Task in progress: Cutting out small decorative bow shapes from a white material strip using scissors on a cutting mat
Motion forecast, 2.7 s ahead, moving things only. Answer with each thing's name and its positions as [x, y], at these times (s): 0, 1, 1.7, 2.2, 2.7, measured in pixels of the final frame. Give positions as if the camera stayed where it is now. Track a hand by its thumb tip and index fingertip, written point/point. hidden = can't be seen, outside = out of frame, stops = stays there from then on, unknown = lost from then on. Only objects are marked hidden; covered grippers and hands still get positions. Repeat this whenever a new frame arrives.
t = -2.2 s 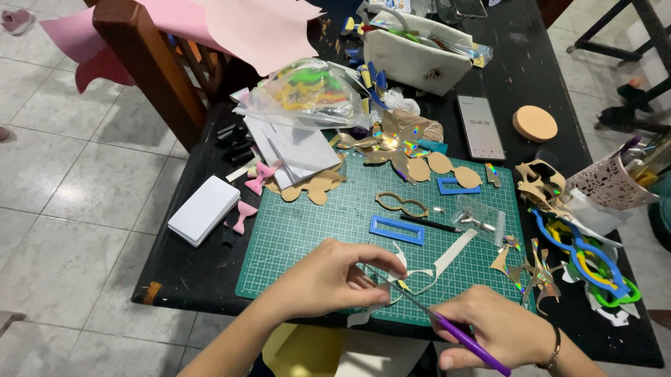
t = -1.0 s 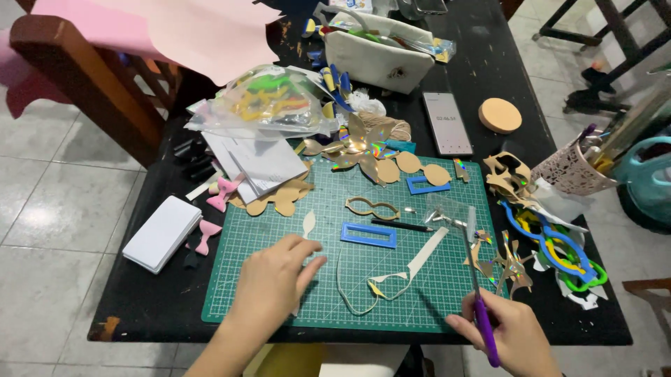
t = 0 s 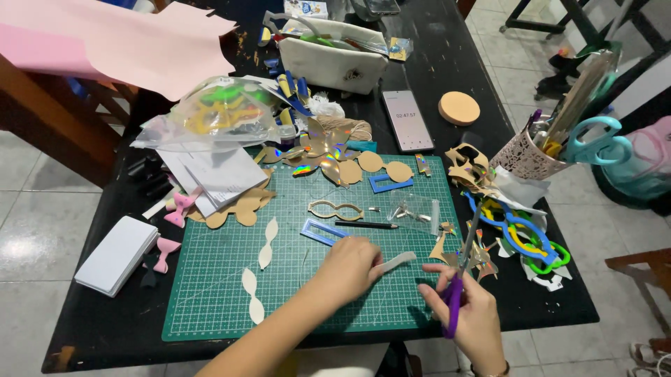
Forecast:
purple-handled scissors: [459, 274] [447, 291] [391, 350] [385, 353] [384, 355]
white material strip: [396, 262] [383, 279] [366, 279] [364, 285] [365, 289]
left hand: [383, 272]/[375, 271] [384, 290]/[385, 291] [367, 298]/[366, 304] [367, 307]/[365, 314] [370, 311]/[367, 316]
right hand: [423, 288]/[443, 298] [398, 300]/[425, 307] [387, 352]/outside outside outside

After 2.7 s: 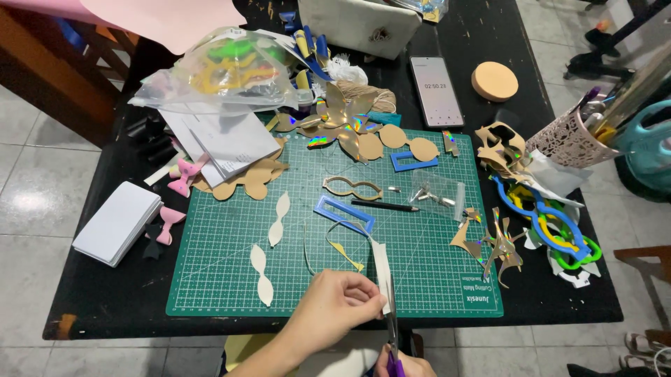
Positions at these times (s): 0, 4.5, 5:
white material strip: [382, 276] [388, 302] [388, 302]

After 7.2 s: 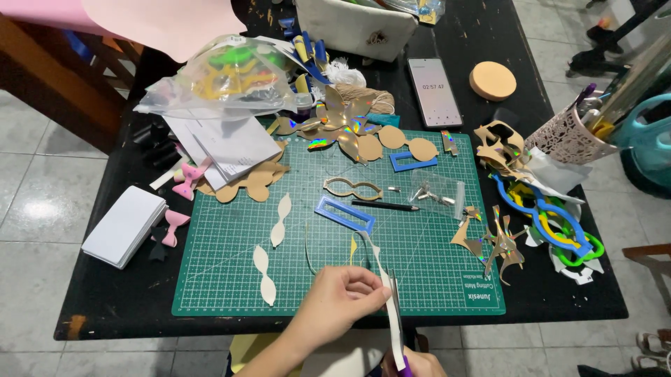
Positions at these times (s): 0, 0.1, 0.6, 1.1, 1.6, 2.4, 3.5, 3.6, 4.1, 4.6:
purple-handled scissors: [402, 340] [401, 340] [403, 337] [403, 330] [407, 312] [441, 291] [414, 312] [415, 313] [455, 292] [432, 293]
white material strip: [393, 314] [394, 314] [395, 316] [396, 311] [401, 293] [392, 224] [390, 274] [391, 274] [371, 299] [369, 287]
left hand: [391, 291]/[384, 299] [391, 292]/[385, 300] [392, 292]/[387, 298] [393, 283]/[389, 288] [399, 262]/[394, 271] [395, 224]/[390, 229] [402, 272]/[399, 273] [403, 272]/[400, 273] [380, 310]/[371, 292] [384, 306]/[377, 265]
right hand: [381, 373]/outside [382, 373]/outside [386, 371]/[391, 376] [379, 363]/[393, 366] [386, 345]/[400, 344] [424, 319]/[425, 325] [396, 345]/[415, 349] [394, 342]/[413, 349] [411, 313]/[428, 314] [391, 322]/[417, 318]

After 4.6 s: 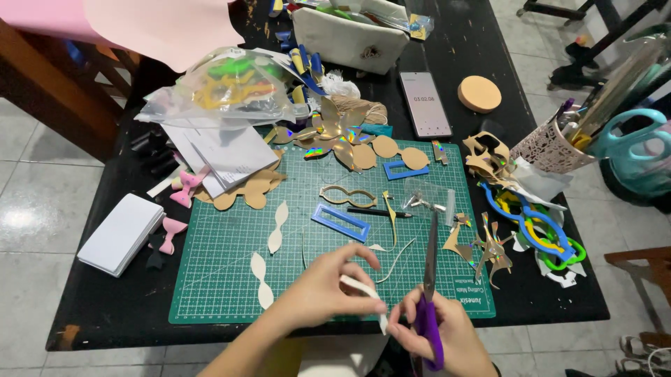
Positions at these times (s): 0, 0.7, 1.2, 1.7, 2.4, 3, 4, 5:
purple-handled scissors: [428, 297] [440, 280] [391, 336] [392, 328] [396, 333] stops
white material strip: [367, 292] [383, 270] [370, 250] [382, 245] [384, 250] [383, 250] [388, 262] [390, 268]
left hand: [382, 310]/[375, 270] [382, 288]/[379, 289] [374, 266]/[374, 268] [384, 281]/[382, 283] [388, 285]/[385, 287] [388, 285]/[387, 288] [390, 282]/[387, 285] [391, 277]/[387, 281]
right hand: [389, 326]/[414, 321] [392, 293]/[417, 296] [376, 361]/[385, 374] [375, 365]/[383, 360] [377, 366]/[387, 365] stops

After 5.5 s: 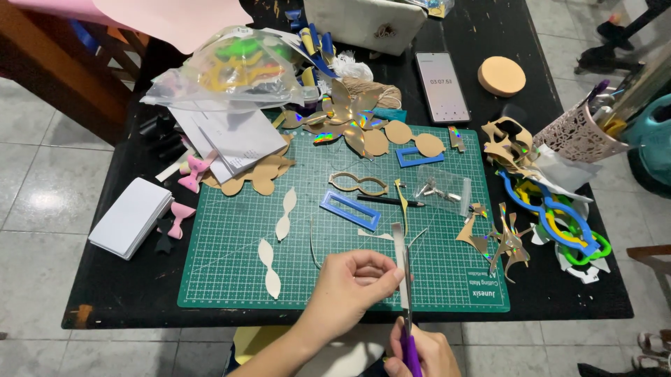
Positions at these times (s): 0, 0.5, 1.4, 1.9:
white material strip: [401, 264] [400, 266] [403, 278] [404, 285]

